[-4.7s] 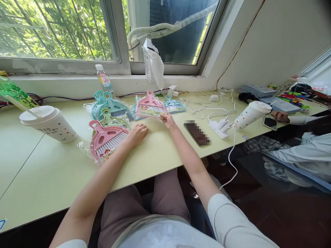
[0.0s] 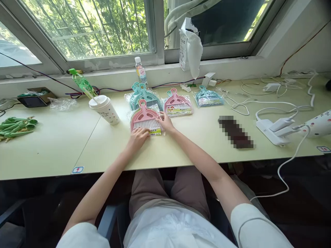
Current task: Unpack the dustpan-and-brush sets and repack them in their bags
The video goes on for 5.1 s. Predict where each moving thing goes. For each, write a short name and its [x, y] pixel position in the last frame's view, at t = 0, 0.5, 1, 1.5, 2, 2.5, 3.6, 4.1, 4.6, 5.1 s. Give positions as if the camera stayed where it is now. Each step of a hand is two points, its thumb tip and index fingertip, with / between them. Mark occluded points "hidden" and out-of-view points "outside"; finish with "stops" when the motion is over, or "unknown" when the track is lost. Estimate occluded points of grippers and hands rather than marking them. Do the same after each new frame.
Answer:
large pink dustpan set in bag: [145, 121] [143, 117] [143, 117] [143, 118] [142, 117] [141, 117] [146, 109] [144, 100] [142, 97] [143, 97]
left hand: [148, 135]/[150, 136] [144, 125]/[145, 127] [153, 132]/[153, 132] [149, 132]/[153, 127] [144, 125]/[145, 127] [144, 125]/[145, 126] [139, 117]/[139, 108] [138, 108]/[136, 101] [136, 105]/[135, 97] [138, 105]/[136, 98]
right hand: [156, 119]/[159, 112] [152, 125]/[155, 111] [154, 125]/[155, 110] [153, 124]/[154, 111] [154, 135]/[153, 110] [154, 125]/[151, 113] [158, 117]/[160, 106] [156, 110]/[160, 99] [154, 107]/[156, 95] [182, 120]/[179, 116]

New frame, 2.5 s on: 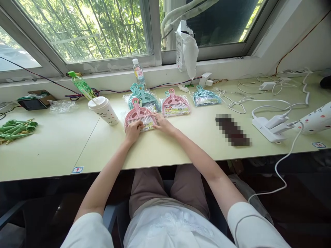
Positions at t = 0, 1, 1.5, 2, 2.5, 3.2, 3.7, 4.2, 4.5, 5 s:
large pink dustpan set in bag: [140, 117] [144, 110] [142, 101] [140, 98] [141, 98] [144, 104] [144, 111] stops
teal dustpan: [205, 96] [205, 96] [205, 96] [205, 96] [205, 96] [205, 96] [205, 96] [204, 95] [204, 96] [194, 102]
teal hand brush: [206, 98] [206, 98] [206, 98] [206, 98] [206, 98] [206, 98] [206, 98] [205, 96] [205, 96] [187, 98]
colourful paper label: [207, 101] [207, 101] [207, 101] [207, 101] [207, 101] [207, 101] [207, 101] [208, 100] [211, 101] [193, 102]
clear plastic bag: [207, 97] [207, 97] [207, 97] [207, 97] [207, 97] [207, 97] [207, 97] [206, 96] [206, 97] [193, 102]
left hand: [143, 125]/[143, 126] [138, 117]/[138, 109] [137, 109]/[135, 102] [135, 106]/[133, 98] [137, 106]/[135, 99] [152, 110]/[155, 107] [170, 118]/[173, 118] [170, 120]/[174, 120] [170, 120]/[173, 120] [164, 107]/[171, 113]
right hand: [153, 125]/[149, 113] [156, 117]/[158, 106] [154, 110]/[158, 99] [152, 108]/[154, 96] [180, 119]/[177, 116] [178, 110]/[175, 103] [191, 105]/[190, 96] [196, 106]/[195, 100] [195, 106]/[194, 104] [197, 98]/[192, 99]

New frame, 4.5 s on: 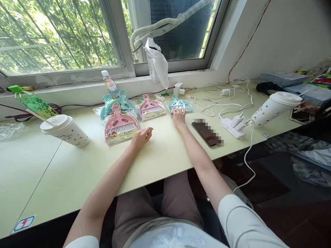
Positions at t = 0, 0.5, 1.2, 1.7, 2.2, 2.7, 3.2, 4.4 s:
teal dustpan: [179, 105] [171, 112] [132, 114] [138, 115] [141, 118] [149, 124] [166, 105] [147, 124]
teal hand brush: [180, 105] [164, 109] [134, 115] [140, 117] [143, 118] [148, 123] [167, 105] [149, 124]
colourful paper label: [186, 109] [170, 112] [139, 118] [148, 123] [154, 121] [157, 123] [172, 111] [186, 108]
clear plastic bag: [181, 105] [170, 112] [133, 116] [135, 116] [132, 117] [126, 120] [110, 114] [98, 120]
left hand: [150, 132]/[154, 132] [142, 120]/[150, 125] [125, 122]/[125, 119] [127, 117]/[132, 116] [118, 118]/[123, 113] [135, 120]/[136, 120] [113, 116]/[122, 115] [143, 125]/[143, 126]
right hand: [173, 114]/[172, 113] [173, 108]/[169, 109] [143, 128]/[147, 130] [151, 117]/[155, 116] [153, 116]/[156, 114] [155, 117]/[156, 114] [174, 111]/[176, 109] [188, 105]/[181, 110]

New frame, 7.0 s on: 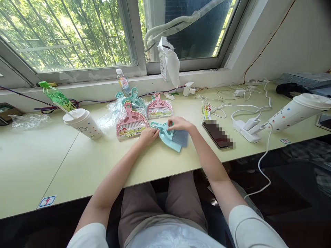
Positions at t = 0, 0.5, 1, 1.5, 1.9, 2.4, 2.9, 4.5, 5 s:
teal dustpan: [170, 138] [170, 135] [171, 135] [172, 134] [170, 135] [161, 125] stops
teal hand brush: [171, 133] [169, 135] [172, 135] [173, 135] [171, 135] [162, 125] stops
colourful paper label: [206, 111] [206, 111] [206, 111] [206, 111] [206, 111] [206, 111] [183, 111] [186, 110] [166, 126]
left hand: [159, 130]/[156, 137] [154, 129]/[158, 127] [154, 131]/[160, 128] [155, 132]/[161, 128] [154, 130]/[160, 127] [161, 128]/[157, 118] [157, 124]/[154, 118] [158, 126]/[156, 119] [156, 122]/[155, 118]
right hand: [168, 128]/[169, 126] [160, 130]/[163, 128] [163, 132]/[165, 129] [164, 132]/[165, 129] [162, 131]/[164, 129] [166, 113]/[165, 115] [182, 116]/[181, 113] [187, 108]/[188, 104] [163, 120]/[167, 118]

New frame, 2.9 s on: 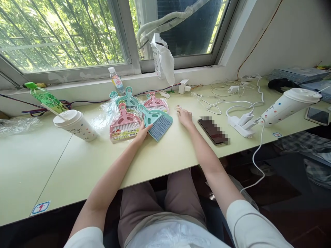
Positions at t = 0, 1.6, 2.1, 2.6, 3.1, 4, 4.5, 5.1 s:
teal dustpan: [157, 123] [158, 124] [157, 124] [152, 117] [148, 113] [157, 112] [163, 112] [164, 110]
teal hand brush: [158, 124] [159, 125] [157, 124] [154, 119] [150, 114] [158, 113] [164, 112] [165, 111]
colourful paper label: [179, 110] [182, 108] [161, 125] [160, 119] [157, 114] [161, 112] [166, 112] [168, 110]
clear plastic bag: [108, 113] [108, 113] [108, 113] [108, 113] [108, 113] [108, 113] [133, 112] [125, 112]
left hand: [153, 124]/[149, 117] [154, 125]/[151, 118] [152, 121]/[151, 117] [156, 126]/[146, 114] [153, 123]/[142, 112] [111, 116]/[107, 104] [133, 121]/[139, 125] [113, 121]/[117, 117]
right hand: [178, 114]/[177, 112] [182, 106]/[183, 102] [159, 119]/[163, 116] [160, 113]/[165, 108] [158, 113]/[156, 112] [163, 114]/[164, 111] [168, 114]/[168, 111] [170, 112]/[171, 110]

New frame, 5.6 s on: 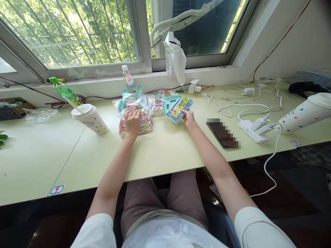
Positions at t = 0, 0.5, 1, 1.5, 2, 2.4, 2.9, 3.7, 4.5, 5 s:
teal dustpan: [175, 107] [168, 109] [166, 110] [163, 111] [163, 109] [159, 110] [160, 109] [156, 116] [157, 117] [154, 118]
teal hand brush: [176, 108] [170, 110] [167, 110] [165, 112] [165, 109] [161, 112] [162, 110] [158, 117] stops
colourful paper label: [180, 107] [174, 109] [172, 110] [169, 110] [169, 109] [165, 111] [167, 110] [160, 117] stops
clear plastic bag: [137, 107] [133, 105] [131, 101] [136, 98] [144, 95] [143, 100] [147, 101] [144, 110] [145, 113] [144, 114]
left hand: [139, 116]/[143, 112] [145, 117]/[143, 108] [139, 119]/[146, 113] [142, 117]/[148, 110] [137, 110]/[127, 102] [152, 113]/[150, 107] [161, 118]/[160, 112] [154, 120]/[154, 113] [156, 123]/[159, 120] [157, 123]/[158, 113]
right hand: [180, 110]/[182, 108] [176, 111]/[176, 108] [174, 112]/[174, 109] [171, 112]/[172, 110] [170, 111]/[171, 108] [166, 113]/[168, 111] [167, 112]/[169, 110] [160, 118]/[162, 116] [161, 118]/[163, 116] [159, 120]/[161, 117]

